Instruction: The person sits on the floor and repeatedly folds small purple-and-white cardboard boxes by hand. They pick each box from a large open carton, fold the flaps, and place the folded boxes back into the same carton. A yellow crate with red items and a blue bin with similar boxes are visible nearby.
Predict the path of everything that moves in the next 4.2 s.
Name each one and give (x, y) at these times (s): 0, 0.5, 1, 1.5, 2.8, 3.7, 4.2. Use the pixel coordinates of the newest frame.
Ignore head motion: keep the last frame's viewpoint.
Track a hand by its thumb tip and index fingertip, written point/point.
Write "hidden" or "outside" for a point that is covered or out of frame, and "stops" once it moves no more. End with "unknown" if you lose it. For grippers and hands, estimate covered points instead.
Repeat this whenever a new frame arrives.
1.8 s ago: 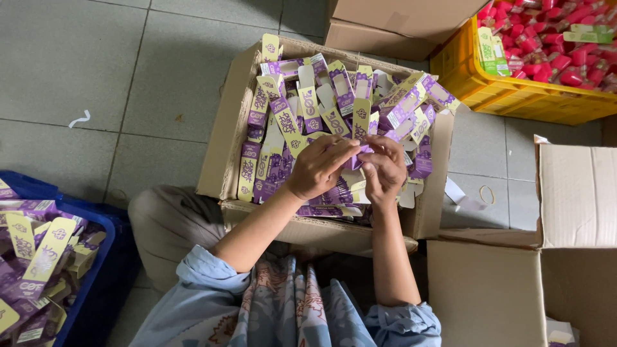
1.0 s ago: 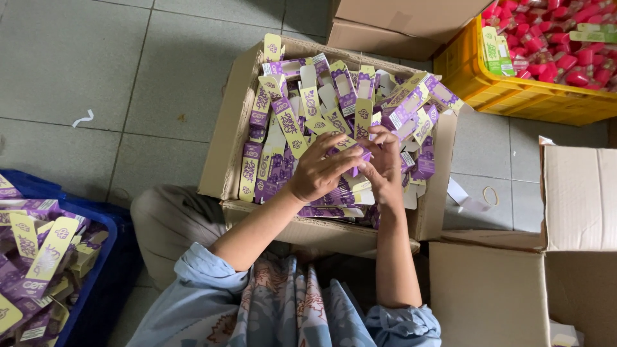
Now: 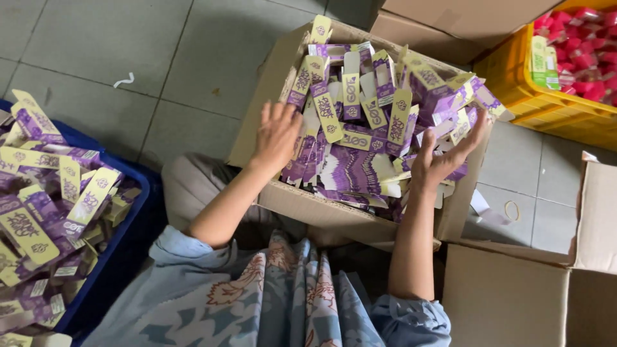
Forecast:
purple and yellow small box: hidden hidden (346, 115) (383, 113) (393, 121) (399, 128) (386, 127)
left hand: (290, 138)/(299, 118) (302, 167)/(309, 126) (352, 123)/(344, 118) (403, 133)/(391, 128) (396, 136)/(403, 105) (390, 118)/(383, 84) (393, 134)/(374, 92)
right hand: (427, 126)/(487, 112) (415, 138)/(448, 121) (362, 156)/(376, 134) (353, 145)/(376, 118) (403, 140)/(410, 120) (403, 149)/(420, 147) (389, 139)/(396, 132)

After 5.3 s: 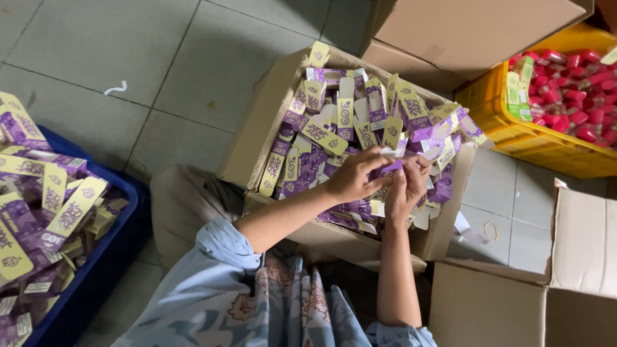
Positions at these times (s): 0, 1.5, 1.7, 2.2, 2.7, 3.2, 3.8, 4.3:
left hand: (394, 178)/(392, 165) (388, 184)/(393, 148) (391, 186)/(393, 150) (393, 184)/(398, 158) (389, 181)/(399, 165) (383, 160)/(394, 149) (384, 158)/(393, 156) (386, 166)/(396, 162)
right hand: (398, 168)/(395, 159) (399, 167)/(408, 161) (397, 170)/(408, 165) (398, 167)/(398, 163) (407, 170)/(400, 172) (385, 173)/(396, 160) (393, 171)/(392, 170) (390, 172)/(402, 168)

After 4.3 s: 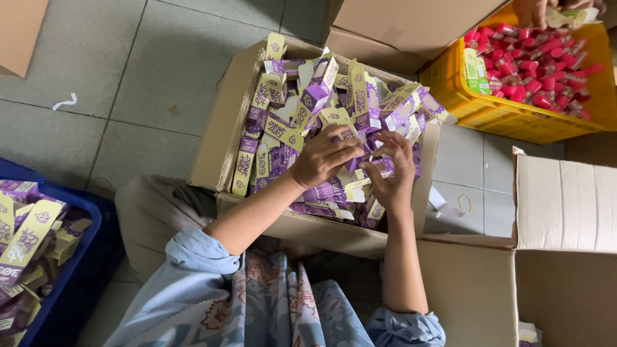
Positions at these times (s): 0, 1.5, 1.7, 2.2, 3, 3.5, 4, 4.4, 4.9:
purple and yellow small box: (357, 152) (353, 151) (342, 151) (368, 169) (379, 171) stops
purple and yellow small box: hidden hidden hidden hidden hidden (326, 144) (326, 110) (326, 119) (338, 119)
left hand: (357, 155)/(366, 150) (362, 161)/(359, 133) (344, 128)/(348, 122) (339, 164)/(347, 156) (266, 137)/(268, 128) (327, 132)/(325, 113) (348, 113)/(347, 118) (354, 127)/(343, 123) (339, 122)/(331, 136)
right hand: (361, 160)/(372, 155) (389, 160)/(378, 141) (373, 158)/(371, 141) (351, 172)/(362, 152) (271, 176)/(297, 138) (335, 155)/(335, 156) (316, 150)/(341, 121) (321, 149)/(343, 121) (341, 141)/(364, 119)

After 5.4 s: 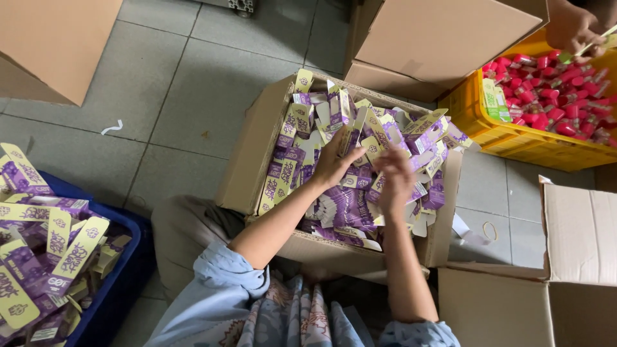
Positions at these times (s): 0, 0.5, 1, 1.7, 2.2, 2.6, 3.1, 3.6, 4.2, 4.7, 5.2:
purple and yellow small box: (353, 137) (353, 146) (347, 149) (361, 169) (370, 154) (367, 160) (371, 151) (375, 159) (366, 138) (359, 148) (365, 148)
left hand: (367, 148)/(359, 134) (362, 147)/(366, 141) (349, 130)/(365, 145) (356, 164)/(355, 170) (367, 166)/(354, 171) (367, 170)/(364, 171) (369, 167)/(366, 160) (368, 171)/(369, 151) (357, 144)/(348, 127) (371, 155)/(359, 139) (381, 158)/(361, 127)
right hand: (388, 165)/(390, 143) (523, 191)/(541, 164) (359, 155)/(376, 134) (386, 168)/(379, 156) (371, 153)/(370, 162) (380, 156)/(375, 152) (374, 161)/(375, 145) (375, 165)/(383, 152) (409, 163)/(406, 140) (356, 164)/(370, 139) (358, 158)/(375, 145)

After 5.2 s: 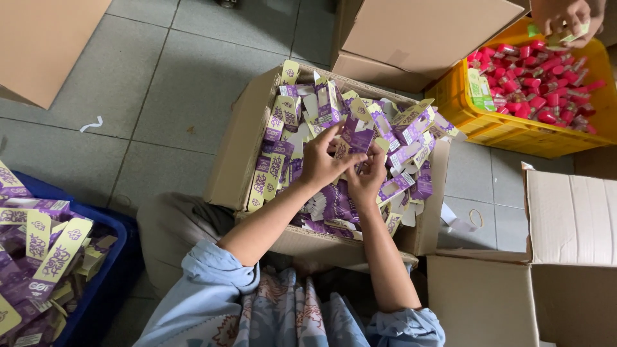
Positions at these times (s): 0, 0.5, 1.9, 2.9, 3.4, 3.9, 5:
purple and yellow small box: (355, 143) (354, 148) (361, 163) stops
left hand: (371, 153)/(351, 122) (356, 151)/(357, 139) (356, 163)/(363, 145) (356, 162)/(364, 149) (357, 170)/(357, 157) (358, 174)/(357, 156) (359, 178)/(362, 156)
right hand: (348, 154)/(365, 140) (357, 149)/(369, 134) (362, 163)/(366, 154) (361, 165)/(365, 157) (362, 169)/(360, 164) (370, 164)/(374, 163) (366, 163)/(364, 166)

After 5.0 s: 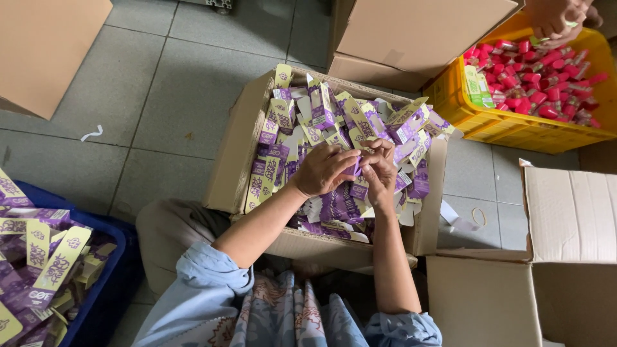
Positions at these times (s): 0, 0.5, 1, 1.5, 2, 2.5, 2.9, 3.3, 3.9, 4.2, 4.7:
purple and yellow small box: (355, 166) (354, 162) (348, 157) (356, 158) (369, 162) (363, 164) (364, 163) (366, 154) (338, 167) (330, 166) (331, 169)
left hand: (356, 179)/(358, 158) (354, 176)/(357, 157) (355, 165)/(352, 142) (358, 169)/(360, 138) (357, 176)/(360, 149) (357, 175)/(358, 154) (357, 175)/(358, 155) (353, 177)/(357, 157) (346, 176)/(351, 155) (302, 121)/(302, 118) (292, 154)/(286, 147)
right hand: (363, 164)/(361, 167) (359, 161)/(361, 138) (360, 164)/(355, 152) (358, 164)/(364, 142) (398, 162)/(401, 145) (388, 160)/(391, 144) (387, 159)/(391, 144) (391, 156)/(404, 143) (340, 171)/(339, 166) stops

